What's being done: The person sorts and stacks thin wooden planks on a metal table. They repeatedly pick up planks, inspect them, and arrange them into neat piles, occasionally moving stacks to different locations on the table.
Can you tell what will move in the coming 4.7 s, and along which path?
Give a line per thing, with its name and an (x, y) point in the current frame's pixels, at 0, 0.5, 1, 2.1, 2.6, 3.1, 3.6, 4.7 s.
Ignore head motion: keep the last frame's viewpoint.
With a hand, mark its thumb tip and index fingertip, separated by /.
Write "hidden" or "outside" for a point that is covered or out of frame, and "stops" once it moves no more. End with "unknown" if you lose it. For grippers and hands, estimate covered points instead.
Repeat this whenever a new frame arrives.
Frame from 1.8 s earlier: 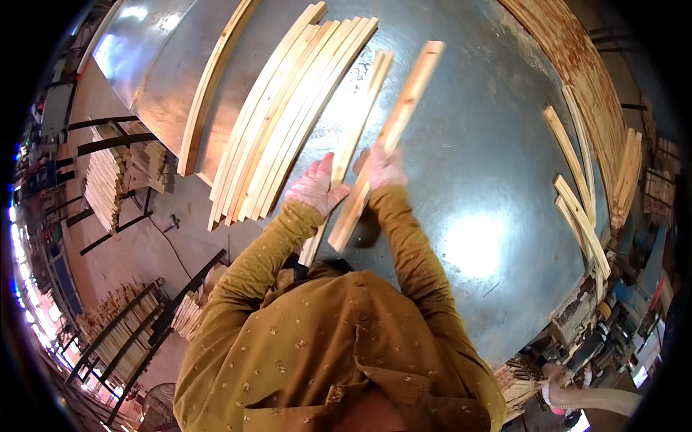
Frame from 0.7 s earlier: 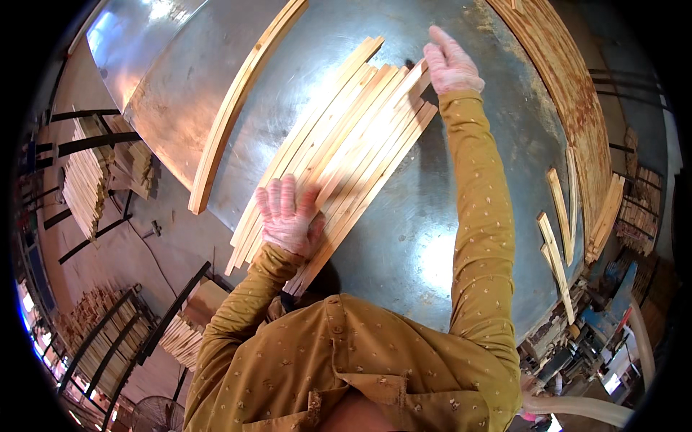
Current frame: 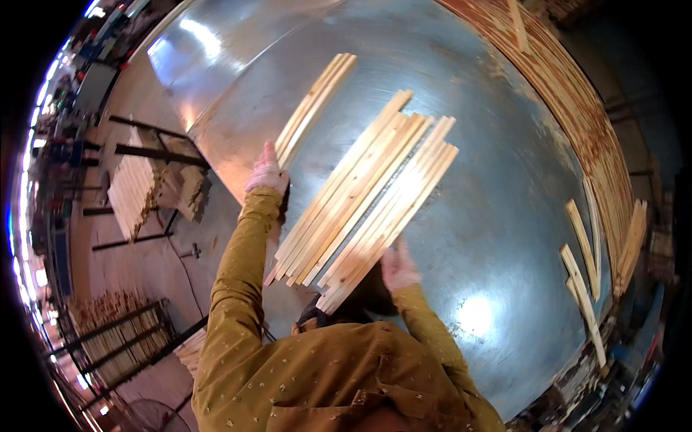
thin wooden plank: (319, 111) (301, 135) hidden hidden hidden hidden hidden hidden
thin wooden plank: (585, 302) (590, 279) (560, 254) (490, 254) (416, 208) (328, 132) hidden hidden
thin wooden plank: hidden hidden (591, 297) (491, 271) (447, 264) (393, 216) hidden hidden
brown-streaked wooden plank: (584, 246) (584, 246) (584, 246) (584, 246) (584, 246) (584, 246) (584, 246) (545, 264)
pair of wooden planks: hidden hidden hidden (577, 294) (577, 294) (577, 294) (578, 288) (503, 256)
left hand: (280, 174)/(268, 144) (324, 183)/(306, 162) (534, 282)/(525, 282) (467, 310)/(466, 281) (387, 258)/(387, 244) (262, 206)/(253, 176) (392, 136)/(375, 97) (484, 289)/(483, 266)
right hand: (387, 252)/(396, 237) (532, 258)/(556, 240) (537, 275)/(547, 254) (512, 186)/(515, 189) (471, 220)/(474, 224) (444, 214)/(457, 201) (570, 279)/(581, 299) (501, 302)/(512, 284)

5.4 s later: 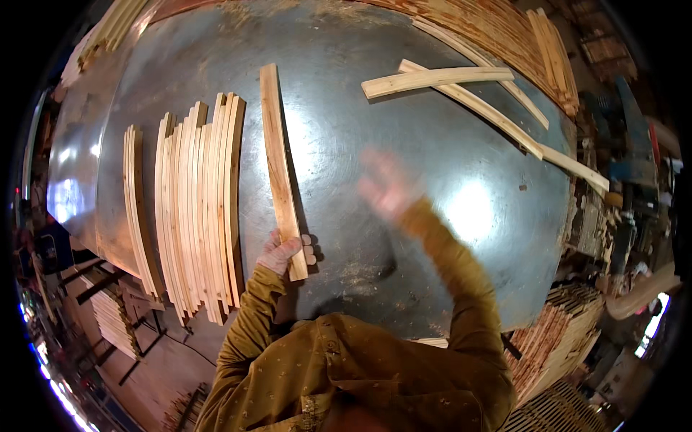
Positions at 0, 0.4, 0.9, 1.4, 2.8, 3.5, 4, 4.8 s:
brown-streaked wooden plank: (279, 173) (287, 165) (268, 193) (268, 177) hidden hidden hidden hidden
pair of wooden planks: (438, 78) (417, 92) (388, 190) (339, 187) (348, 163) (348, 163) (348, 163) (339, 190)
thin wooden plank: hidden hidden (524, 159) (524, 159) (402, 134) (264, 183) (141, 179) (134, 216)
split wooden plank: (487, 65) (487, 65) (487, 65) (487, 65) (487, 65) (426, 15) outside hidden
left hand: (298, 240)/(303, 230) (267, 205)/(306, 201) (278, 248)/(283, 243) (287, 255)/(279, 238) (326, 197)/(310, 178) (287, 225)/(277, 215) (153, 207)/(145, 203) (301, 237)/(319, 227)
right hand: (362, 190)/(368, 155) (444, 110)/(433, 87) (392, 202)/(383, 197) (325, 225)/(343, 195) (448, 118)/(447, 86) (470, 77)/(488, 50) outside (337, 219)/(324, 196)

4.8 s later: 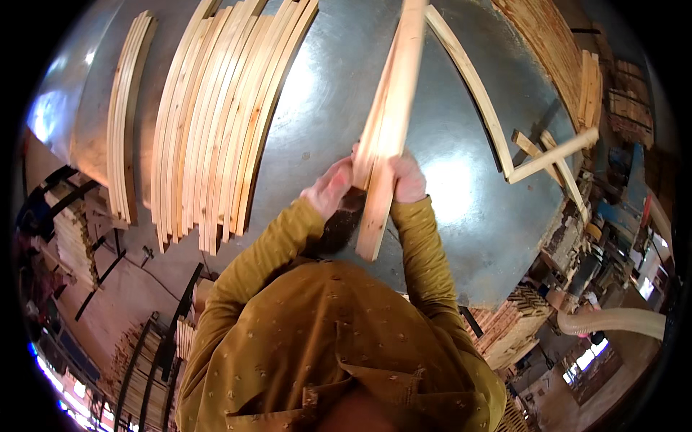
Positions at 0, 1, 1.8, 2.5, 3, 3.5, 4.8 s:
row of wooden planks: (216, 119) (223, 123) (227, 109) stops
pair of wooden planks: (389, 130) (280, 106) hidden hidden hidden hidden hidden
thin wooden plank: (476, 86) (476, 86) (391, 172) (143, 90) (144, 70) hidden hidden
thin wooden plank: (554, 156) (554, 156) (554, 156) (512, 146) (430, 149) (394, 154) (366, 159)
thin wooden plank: hidden hidden hidden hidden (475, 173) (462, 189) (392, 123)
thin wooden plank: hidden hidden hidden hidden (439, 202) (424, 192) (424, 192)
dark-grained wooden plank: hidden hidden hidden hidden (485, 178) (466, 175) (466, 175)
left hand: (347, 169)/(354, 162) (264, 208)/(237, 182) (372, 157)/(371, 124) (141, 151)/(128, 156) (134, 114)/(110, 114) (386, 162)/(384, 165) (350, 229)/(344, 197)
right hand: (389, 158)/(372, 131) (401, 94)/(431, 70) (493, 156)/(476, 137) (507, 137)/(527, 128) (421, 155)/(442, 151) (453, 171)/(472, 156) (394, 175)/(422, 148)

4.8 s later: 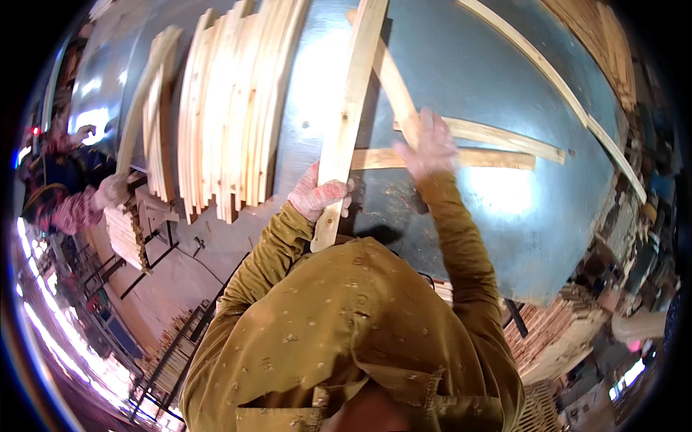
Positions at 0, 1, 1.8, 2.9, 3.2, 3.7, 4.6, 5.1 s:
row of wooden planks: (232, 108) (241, 104) (223, 86) (210, 97) (210, 97) (210, 97) (211, 101) (243, 96)
thin wooden plank: (351, 113) (307, 89) hidden hidden hidden hidden hidden hidden
thin wooden plank: (395, 86) (311, 79) hidden hidden hidden hidden hidden hidden
thin wooden plank: (443, 159) (443, 159) (456, 176) (284, 108) (297, 112) (246, 150) (133, 88) (133, 88)
dark-grained wooden plank: (487, 134) (487, 134) (487, 134) (448, 130) (417, 131) stops
left hand: (346, 188)/(347, 161) (293, 182)/(267, 164) (255, 147)/(228, 127) (274, 148)/(281, 137) (294, 141)/(310, 134) (239, 156)/(236, 130) (178, 111)/(171, 97) (204, 69)/(194, 53)
right hand: (406, 141)/(430, 108) (291, 134)/(324, 104) (442, 178)/(454, 151) (430, 129)/(458, 119) (402, 109)/(433, 94) (318, 163)/(309, 134) (277, 92)/(305, 78) (297, 59)/(328, 42)

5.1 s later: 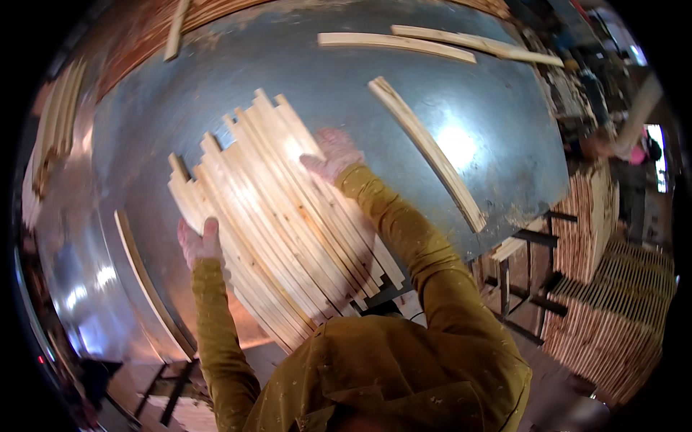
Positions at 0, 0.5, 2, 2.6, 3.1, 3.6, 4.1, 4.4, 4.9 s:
row of wooden planks: (281, 221) (270, 199) (261, 222) (235, 236) (229, 227) (217, 240) (213, 249) (233, 243) (248, 242)
thin wooden plank: hidden hidden hidden hidden hidden (237, 213) (232, 237) (240, 208) (201, 238)
pair of wooden planks: hidden hidden hidden hidden (156, 260) (155, 278) (157, 285) (167, 280) (182, 300)
left hand: (212, 222)/(185, 213) (171, 222)/(173, 207) (207, 280)/(186, 270) (248, 280)/(206, 274) (253, 281)/(210, 271) (230, 288)/(206, 277) (224, 283)/(195, 278) (236, 277)/(210, 269) (223, 285)/(219, 277)
right hand: (306, 160)/(317, 131) (298, 153)/(293, 126) (335, 217)/(341, 184) (197, 137)/(193, 114) (178, 124)/(162, 118) (155, 139)/(165, 107) (226, 250)/(228, 232) (255, 229)/(249, 194) (183, 163)/(171, 179)

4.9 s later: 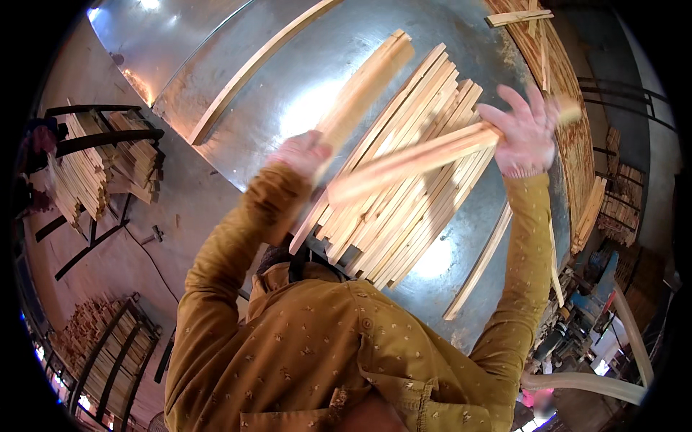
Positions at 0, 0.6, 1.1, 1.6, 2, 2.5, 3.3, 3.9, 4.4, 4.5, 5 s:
thin wooden plank: (257, 63) (257, 63) (239, 56) (227, 54) (214, 52) (194, 50) (194, 50) (194, 50) (231, 21) (244, 16) (219, 42)
thin wooden plank: (449, 149) (330, 122) (327, 128) (327, 128) (327, 128) (327, 128) (327, 128) (327, 128) (327, 128) (327, 128) (362, 129)
pair of wooden planks: (341, 124) (290, 81) (257, 56) (229, 83) (201, 85) (198, 64) (198, 64) (198, 64) (233, 36) (243, 31) (225, 57)
thin wooden plank: (362, 146) (362, 146) (356, 147) (359, 154) (353, 165) (346, 153) (364, 122) (325, 121) (249, 36) (260, 26) (240, 53)
thin wooden plank: hidden hidden hidden hidden hidden hidden (334, 126) (334, 126) (369, 123) (369, 124) (377, 141)
left hand: (327, 151)/(320, 140) (266, 147)/(254, 123) (233, 109)/(205, 71) (239, 105)/(214, 88) (217, 86)/(192, 75) (311, 245)/(307, 206) (313, 217)/(304, 200) (278, 149)/(274, 105) (221, 83)/(206, 55) (228, 81)/(213, 49) (350, 153)/(347, 120)
right hand: (496, 117)/(482, 106) (348, 92)/(375, 65) (352, 132)/(393, 109) (373, 122)/(395, 123) (358, 135)/(399, 113) (332, 136)/(385, 124) (328, 146)/(374, 136) (420, 97)/(382, 64) (339, 176)/(326, 151) (340, 177)/(329, 152) (434, 205)/(442, 198)

